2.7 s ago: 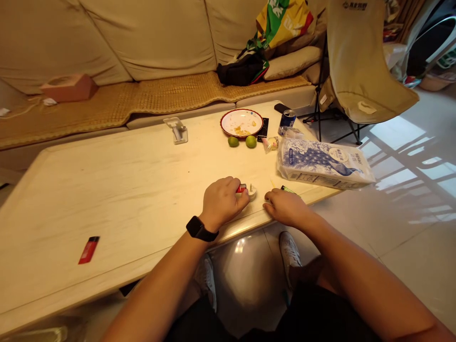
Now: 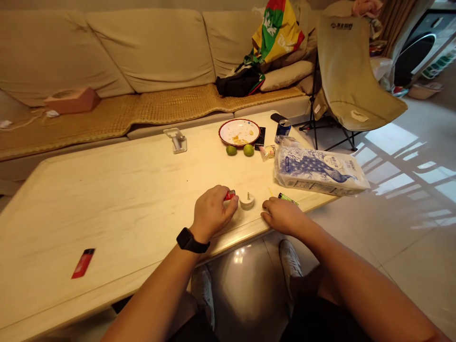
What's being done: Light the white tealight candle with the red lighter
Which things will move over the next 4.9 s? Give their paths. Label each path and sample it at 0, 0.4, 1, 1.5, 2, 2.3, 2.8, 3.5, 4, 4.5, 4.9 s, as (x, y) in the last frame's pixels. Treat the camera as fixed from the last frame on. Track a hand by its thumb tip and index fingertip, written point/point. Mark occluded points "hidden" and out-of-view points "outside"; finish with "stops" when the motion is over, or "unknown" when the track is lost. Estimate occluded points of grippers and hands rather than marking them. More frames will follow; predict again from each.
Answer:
red lighter: (229, 196) (239, 197) (239, 195) (216, 186) (222, 191) (227, 194) (239, 196) (240, 195) (233, 193) (216, 188) (218, 191)
left hand: (235, 197)/(230, 199) (244, 198)/(239, 201) (244, 196)/(238, 199) (220, 190)/(220, 190) (227, 193)/(225, 193) (234, 195)/(230, 197) (244, 198)/(238, 201) (245, 198)/(240, 201) (239, 195)/(235, 196) (221, 191)/(220, 191) (225, 192)/(222, 194)

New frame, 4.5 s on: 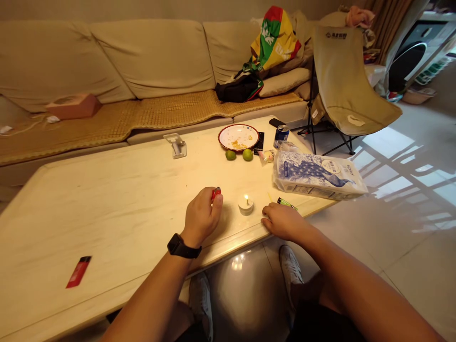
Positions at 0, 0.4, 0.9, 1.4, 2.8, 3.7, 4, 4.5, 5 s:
red lighter: (215, 194) (218, 197) (237, 203) (239, 202) (212, 196) (239, 202) (238, 200) (222, 193) (216, 195)
left hand: (220, 196)/(219, 196) (224, 198)/(221, 199) (243, 204)/(237, 207) (243, 204)/(239, 207) (218, 196)/(216, 200) (243, 203)/(238, 206) (244, 202)/(238, 205) (226, 195)/(224, 196) (223, 196)/(218, 199)

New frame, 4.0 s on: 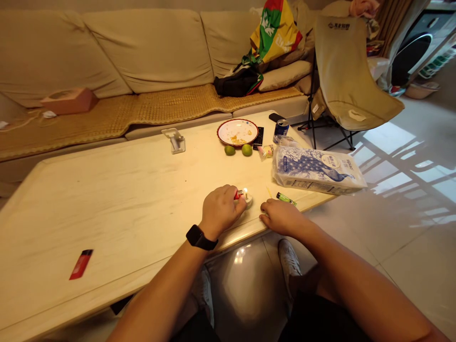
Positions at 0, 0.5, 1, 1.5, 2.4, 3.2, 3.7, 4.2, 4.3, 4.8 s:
red lighter: (237, 195) (221, 187) (215, 189) (219, 192) (237, 196) (210, 189) (211, 189) (224, 193) (229, 195) (236, 196)
left hand: (243, 197)/(236, 199) (225, 189)/(223, 191) (222, 191)/(217, 194) (226, 192)/(221, 196) (243, 197)/(238, 199) (216, 189)/(215, 193) (217, 191)/(214, 195) (230, 195)/(227, 197) (235, 196)/(230, 198) (242, 197)/(237, 200)

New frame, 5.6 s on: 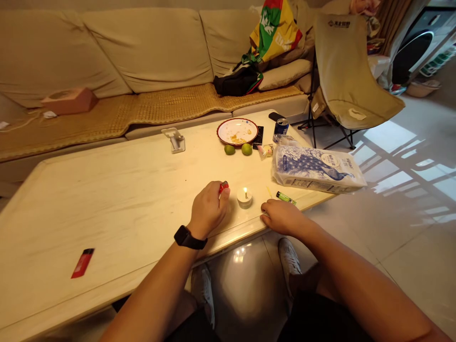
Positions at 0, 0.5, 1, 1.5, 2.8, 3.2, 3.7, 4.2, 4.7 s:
red lighter: (222, 187) (214, 189) (217, 192) (234, 195) (238, 196) (228, 191) (211, 188) (214, 191) (235, 197)
left hand: (227, 190)/(225, 191) (221, 191)/(216, 195) (224, 193)/(219, 197) (239, 196)/(234, 198) (243, 196)/(238, 198) (234, 192)/(231, 195) (216, 189)/(214, 194) (219, 191)/(216, 195) (241, 198)/(235, 202)

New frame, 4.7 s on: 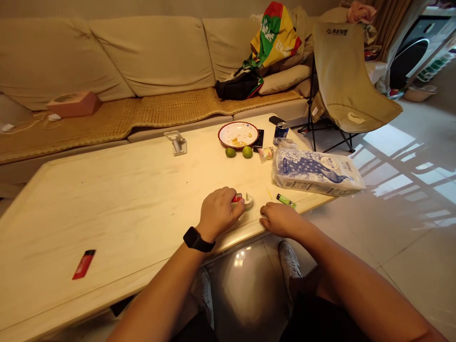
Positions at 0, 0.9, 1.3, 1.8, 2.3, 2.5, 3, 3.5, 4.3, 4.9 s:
red lighter: (236, 199) (238, 196) (219, 189) (216, 191) (221, 193) (229, 196) (237, 197) (238, 196) (216, 190) (218, 192)
left hand: (242, 200)/(235, 203) (243, 198)/(238, 202) (224, 190)/(223, 192) (222, 192)/(218, 196) (228, 194)/(223, 199) (235, 196)/(229, 200) (242, 198)/(237, 200) (243, 197)/(237, 201) (222, 191)/(219, 196) (224, 193)/(220, 198)

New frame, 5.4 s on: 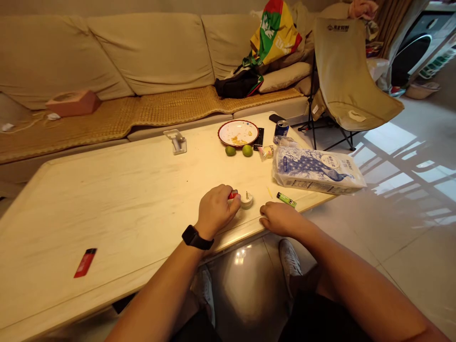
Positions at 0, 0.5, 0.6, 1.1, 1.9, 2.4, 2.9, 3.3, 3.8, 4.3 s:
red lighter: (232, 195) (238, 194) (238, 194) (234, 193) (215, 189) (217, 191) (234, 195) (238, 195) (237, 194) (218, 188)
left hand: (238, 196)/(233, 199) (242, 197)/(238, 199) (243, 196)/(238, 199) (239, 194)/(234, 196) (220, 191)/(216, 196) (223, 193)/(219, 196) (240, 197)/(235, 200) (243, 197)/(237, 200) (241, 195)/(236, 199) (224, 190)/(221, 193)

